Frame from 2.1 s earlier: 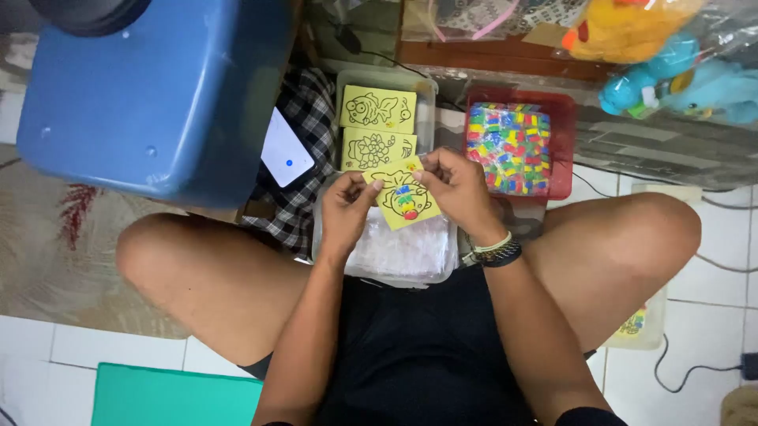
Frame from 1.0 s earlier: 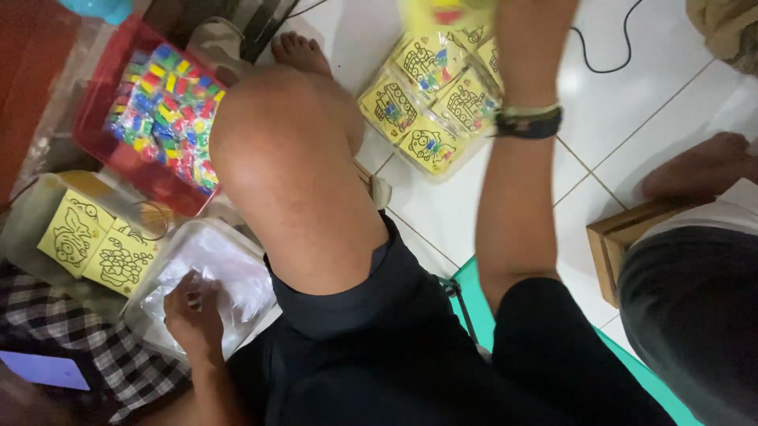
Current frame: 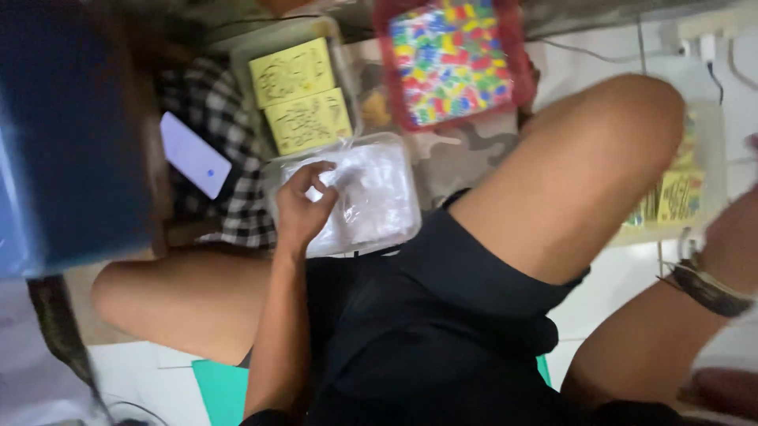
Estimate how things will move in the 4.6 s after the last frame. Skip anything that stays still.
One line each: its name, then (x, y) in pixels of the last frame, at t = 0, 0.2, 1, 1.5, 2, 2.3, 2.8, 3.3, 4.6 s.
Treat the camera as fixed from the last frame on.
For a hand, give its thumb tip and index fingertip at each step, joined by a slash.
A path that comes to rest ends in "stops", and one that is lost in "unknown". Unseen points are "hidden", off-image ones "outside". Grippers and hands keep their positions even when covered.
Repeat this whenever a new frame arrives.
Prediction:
clear plastic sleeve: (341, 180) (319, 175) (284, 187) (303, 188) (307, 186) (304, 188) (308, 189) (309, 190) (301, 188)
left hand: (331, 192)/(331, 174) (312, 191)/(310, 194) (266, 172)/(269, 150) (301, 183)/(306, 167) (308, 183)/(306, 169) (306, 184)/(302, 171) (309, 184)/(304, 170) (312, 185)/(306, 167) (309, 181)/(290, 149)
right hand: (753, 154)/(738, 142) (469, 107)/(490, 68) (301, 200)/(306, 192) (307, 165)/(312, 112) (305, 167)/(298, 128) (299, 178)/(291, 146) (302, 188)/(300, 175) (300, 192)/(311, 181) (289, 185)/(284, 176)

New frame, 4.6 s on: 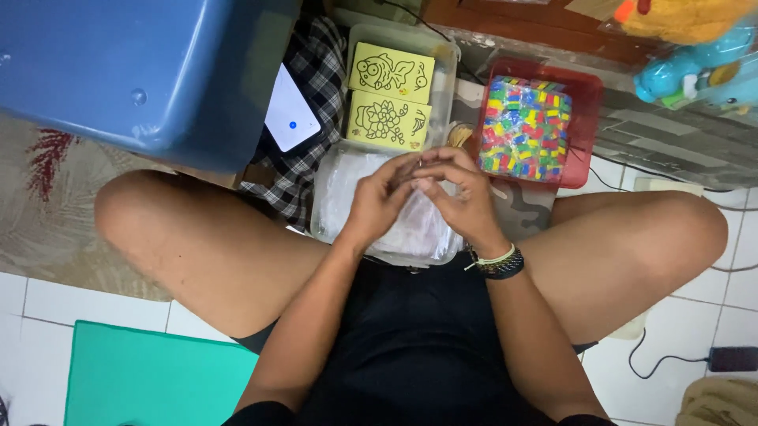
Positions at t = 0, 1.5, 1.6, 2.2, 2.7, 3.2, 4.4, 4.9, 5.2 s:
clear plastic sleeve: (415, 189) (414, 189) (414, 191) (414, 193) (414, 188) (396, 178) (366, 167) (362, 174) (366, 175)
yellow flower picture card: (388, 122) (388, 122) (388, 122) (388, 122) (388, 122) (388, 122) hidden (332, 111) (367, 107)
left hand: (416, 185)/(418, 152) (412, 182)/(411, 165) (409, 180)/(408, 167) (402, 172)/(400, 167) (404, 181)/(399, 162) (383, 169)/(388, 151) (351, 171)/(350, 149) (345, 185)/(352, 158) (348, 180)/(354, 152)
right hand: (415, 183)/(413, 173) (418, 179)/(432, 152) (419, 179)/(430, 168) (421, 173)/(432, 182) (489, 168)/(470, 147) (525, 129)/(504, 94) (339, 83)/(349, 59) (373, 123)/(371, 103) (403, 93)/(404, 86)

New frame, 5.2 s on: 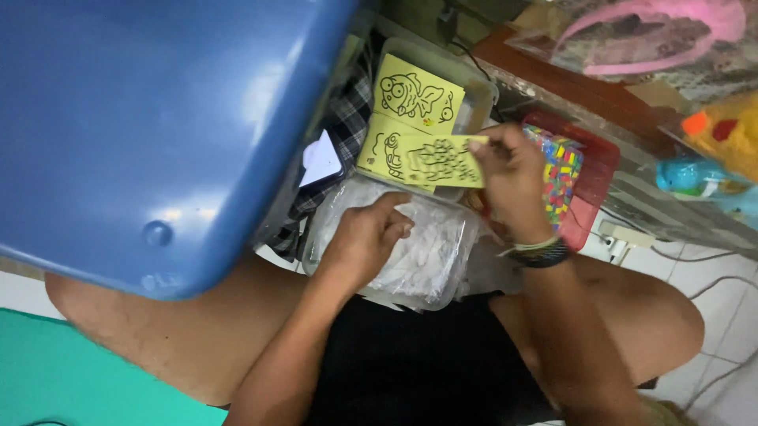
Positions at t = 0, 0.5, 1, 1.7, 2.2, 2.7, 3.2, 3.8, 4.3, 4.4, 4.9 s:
clear plastic sleeve: (420, 227) (462, 221) (483, 202) (472, 217) (473, 205) (484, 220) (482, 221) (480, 220) (476, 217) (475, 219) (472, 222)
yellow flower picture card: (441, 160) (614, 170) (533, 237) (507, 205) (583, 154) (565, 179) (536, 204) (532, 207) (506, 213) (498, 220) (483, 232)
left hand: (399, 230)/(409, 200) (450, 221)/(446, 189) (454, 190)/(467, 182) (471, 223)/(472, 211) (457, 215)/(459, 203) (464, 230)/(469, 209) (462, 226)/(463, 213) (463, 221)/(468, 207) (460, 216)/(464, 207) (459, 217)/(464, 207) (461, 208)/(466, 201)
right hand: (469, 145)/(473, 138) (684, 169)/(706, 169) (558, 201)/(531, 237) (526, 214)/(519, 209) (626, 153)/(678, 112) (607, 173)/(619, 151) (572, 182)/(561, 164) (563, 182)/(551, 162) (540, 190)/(527, 172) (525, 192)/(516, 178) (503, 224)/(496, 187)

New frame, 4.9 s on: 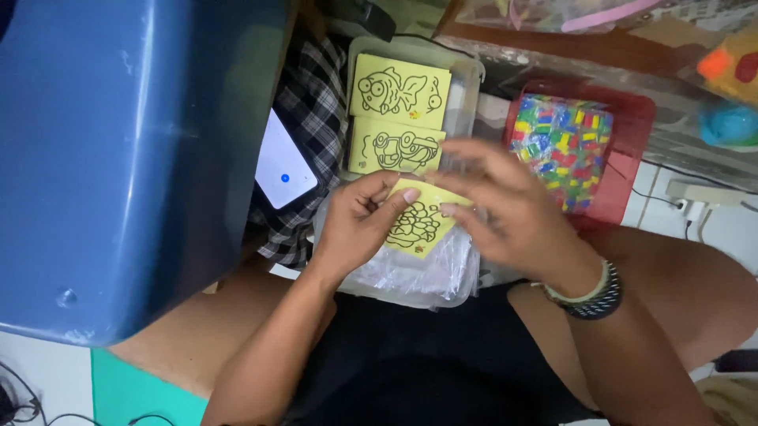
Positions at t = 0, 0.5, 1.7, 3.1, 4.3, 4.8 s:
clear plastic sleeve: (419, 211) (413, 209) (400, 179) (411, 179) (426, 197) (434, 211)
yellow flower picture card: (419, 219) (410, 220) (402, 196) (411, 195) (424, 205) (433, 218)
small multicolored sand packet: hidden hidden hidden hidden (563, 146) (501, 155)
left hand: (411, 197)/(418, 190) (397, 189)/(407, 177) (396, 186)/(390, 183) (407, 188)/(402, 183) (414, 204)/(411, 188) (420, 217)/(421, 201)
right hand: (448, 209)/(429, 172) (457, 199)/(447, 171) (558, 173)/(566, 154) (540, 202)/(530, 200) (569, 150)/(568, 144) (507, 152)/(506, 137)

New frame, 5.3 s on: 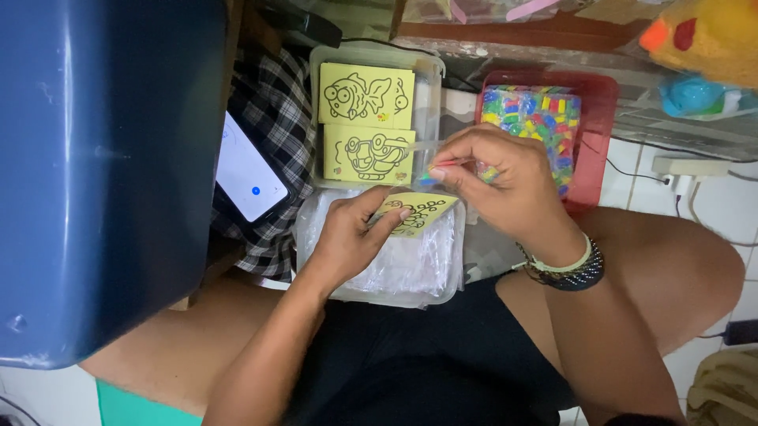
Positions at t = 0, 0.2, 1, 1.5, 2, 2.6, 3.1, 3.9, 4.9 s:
clear plastic sleeve: (417, 206) (409, 206) (414, 210) (410, 213) (403, 192) (414, 209) (414, 195) (402, 177) (390, 174)
yellow flower picture card: (417, 213) (408, 212) (414, 218) (409, 221) (401, 202) (415, 215) (413, 201) (405, 193) (392, 189)
small multicolored sand packet: (438, 173) (442, 191) (422, 197) (419, 198) (407, 181) (412, 200) (397, 210) (392, 216) (382, 211)
left hand: (402, 214)/(404, 194) (400, 211)/(400, 190) (407, 218)/(409, 197) (407, 210)/(406, 202) (394, 199)/(395, 182) (405, 219)/(404, 183) (394, 197)/(396, 188) (388, 191)/(390, 178) (377, 185)/(376, 169)
right hand: (437, 176)/(437, 166) (442, 193)/(444, 184) (424, 199)/(425, 191) (416, 193)/(416, 189) (440, 194)/(442, 154) (449, 200)/(446, 194) (442, 187)/(441, 171) (533, 162)/(556, 130) (490, 155)/(495, 145)

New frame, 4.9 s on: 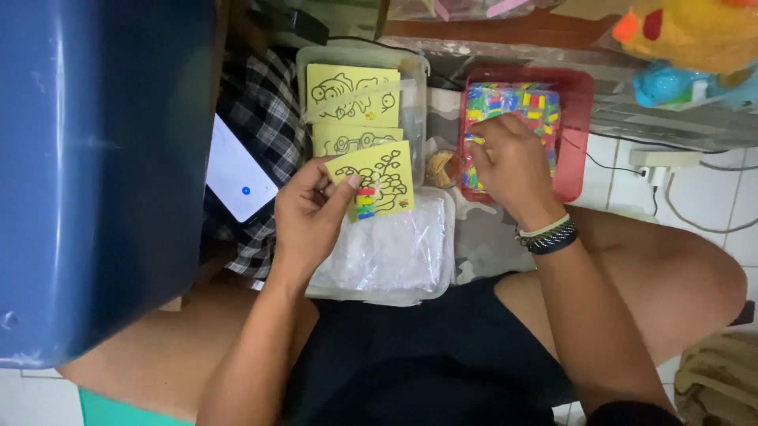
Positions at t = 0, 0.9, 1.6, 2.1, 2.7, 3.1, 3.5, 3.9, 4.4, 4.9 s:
clear plastic sleeve: (371, 166) (379, 162) (393, 179) (403, 191) (402, 193) (401, 193) (402, 196) (403, 193) (401, 198) (391, 208)
yellow flower picture card: (374, 180) (382, 177) (391, 187) (401, 198) (401, 200) (400, 199) (403, 200) (402, 199) (401, 204) (390, 215)
small multicolored sand packet: (365, 202) (369, 198) (371, 201) (384, 208) (385, 211) (385, 211) (387, 211) (386, 211) (384, 220) (370, 233)
thin wooden toothpick: hidden hidden (497, 136) (484, 117) (438, 149) (416, 162) (404, 174) (424, 160) (411, 169) (406, 170)
left hand: (359, 177)/(357, 161) (362, 175)/(362, 160) (371, 186)/(368, 169) (382, 198)/(380, 182) (382, 201)/(381, 183) (381, 202)/(382, 184) (387, 204)/(387, 191) (381, 200)/(383, 182) (384, 202)/(388, 186) (382, 203)/(383, 170)
right hand: (469, 144)/(473, 134) (446, 180)/(447, 176) (513, 132)/(536, 119) (501, 114)/(529, 108) (455, 140)/(467, 132) (429, 158)/(437, 150) (413, 169)/(420, 162) (441, 147)/(451, 138) (425, 154)/(431, 143) (417, 153)/(426, 143)

